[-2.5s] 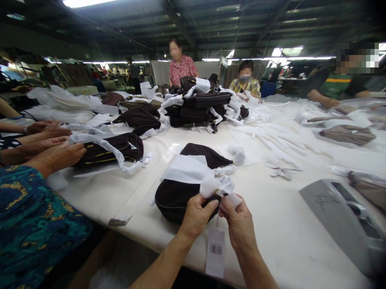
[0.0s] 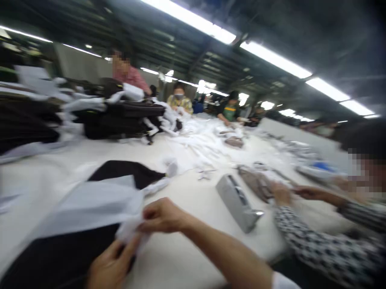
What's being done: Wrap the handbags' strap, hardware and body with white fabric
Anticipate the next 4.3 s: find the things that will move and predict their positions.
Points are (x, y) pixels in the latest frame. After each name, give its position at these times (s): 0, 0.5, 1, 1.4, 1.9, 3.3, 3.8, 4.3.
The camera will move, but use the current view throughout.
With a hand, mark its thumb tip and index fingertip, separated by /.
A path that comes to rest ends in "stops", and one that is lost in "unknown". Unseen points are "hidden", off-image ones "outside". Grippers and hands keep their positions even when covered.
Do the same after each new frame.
small white fabric wrap: (131, 228) (138, 224) (144, 220) (139, 224) (142, 226) (148, 231) (140, 226) (138, 229)

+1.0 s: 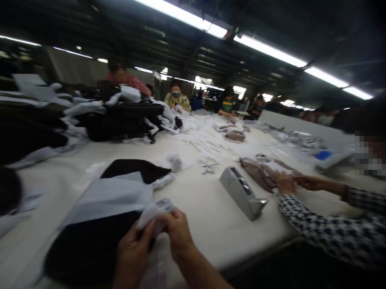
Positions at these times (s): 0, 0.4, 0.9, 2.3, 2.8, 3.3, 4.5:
small white fabric wrap: (154, 214) (150, 217) (153, 219) (159, 222) (152, 218) stops
left hand: (153, 226)/(151, 223) (145, 227)/(149, 226) (147, 234)/(151, 222) (154, 251)/(158, 226) (155, 227)/(156, 224) (146, 224)/(155, 227) (153, 219)/(155, 218)
right hand: (156, 218)/(155, 214) (150, 221)/(148, 217) (152, 225)/(150, 220) (157, 225)/(156, 218) (156, 223)/(153, 207) (156, 220)/(162, 224) (152, 232)/(157, 236)

